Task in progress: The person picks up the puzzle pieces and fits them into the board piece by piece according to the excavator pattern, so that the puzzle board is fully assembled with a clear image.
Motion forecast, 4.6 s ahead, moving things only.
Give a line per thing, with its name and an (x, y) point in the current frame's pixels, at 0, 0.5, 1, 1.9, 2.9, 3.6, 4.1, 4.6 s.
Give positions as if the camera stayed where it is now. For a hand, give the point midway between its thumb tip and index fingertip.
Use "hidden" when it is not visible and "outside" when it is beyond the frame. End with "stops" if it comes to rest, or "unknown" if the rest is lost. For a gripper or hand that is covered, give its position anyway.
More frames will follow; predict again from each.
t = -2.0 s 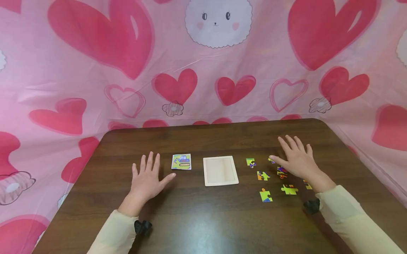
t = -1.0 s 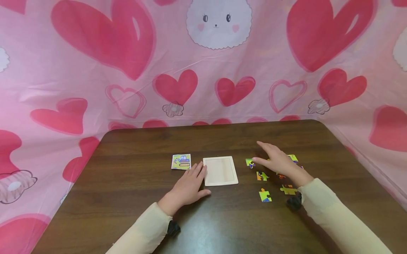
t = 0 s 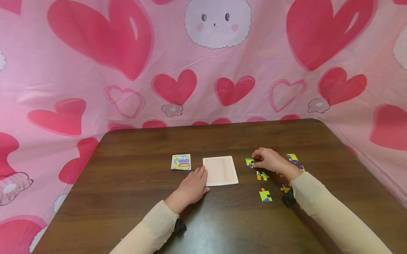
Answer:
green corner puzzle piece with excavator arm joint: (250, 162) (250, 162) (244, 157) (210, 162) stops
right hand: (254, 164) (255, 164) (248, 159) (214, 163) (212, 166) (212, 166) (225, 156) (244, 152)

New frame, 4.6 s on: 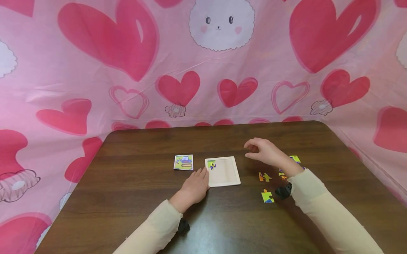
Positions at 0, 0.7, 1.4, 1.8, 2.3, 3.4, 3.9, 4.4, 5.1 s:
green puzzle piece with blue cab window: (277, 161) (277, 161) (277, 161) (277, 161) (275, 158) (239, 154) (226, 159) (220, 162) (220, 163)
right hand: (247, 153) (272, 156) (282, 163) (282, 164) (281, 162) (245, 157) (229, 162) (224, 165) (221, 167)

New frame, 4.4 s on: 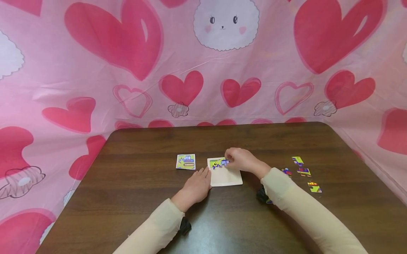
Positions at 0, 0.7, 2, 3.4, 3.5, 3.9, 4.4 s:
right hand: (227, 165) (224, 167) (229, 162) (295, 154) (297, 155) (300, 161) (301, 164)

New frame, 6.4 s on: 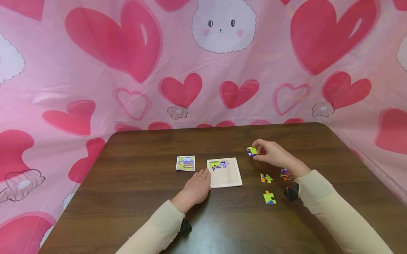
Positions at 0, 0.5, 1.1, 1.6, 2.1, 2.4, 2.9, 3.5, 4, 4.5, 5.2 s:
green corner puzzle piece with blue cab rear: (252, 151) (236, 158) (230, 163) stops
right hand: (255, 154) (238, 162) (232, 166) (229, 167) (230, 168) (230, 168) (230, 168) (239, 160) (256, 168) (267, 179) (270, 181)

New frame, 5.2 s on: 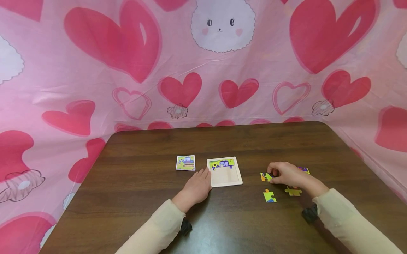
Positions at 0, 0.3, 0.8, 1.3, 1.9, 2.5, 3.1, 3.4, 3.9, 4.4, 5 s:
green and orange edge puzzle piece: (266, 177) (266, 177) (263, 171) (245, 166) (223, 170) (215, 171) stops
right hand: (270, 180) (271, 180) (268, 175) (249, 170) (227, 173) (219, 175) (217, 175) (216, 175) (215, 175) (216, 175) (244, 164)

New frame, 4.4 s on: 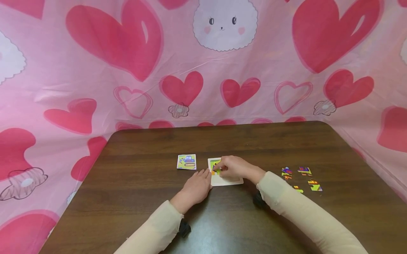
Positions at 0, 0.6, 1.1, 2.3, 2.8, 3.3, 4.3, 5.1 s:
purple and multicolored puzzle piece with excavator body: (287, 173) (287, 173) (287, 173) (288, 173) (283, 167) (262, 162) (226, 167) (225, 170)
right hand: (217, 175) (246, 164) (273, 163) (292, 177) (288, 171) (267, 166) (229, 172) (225, 175)

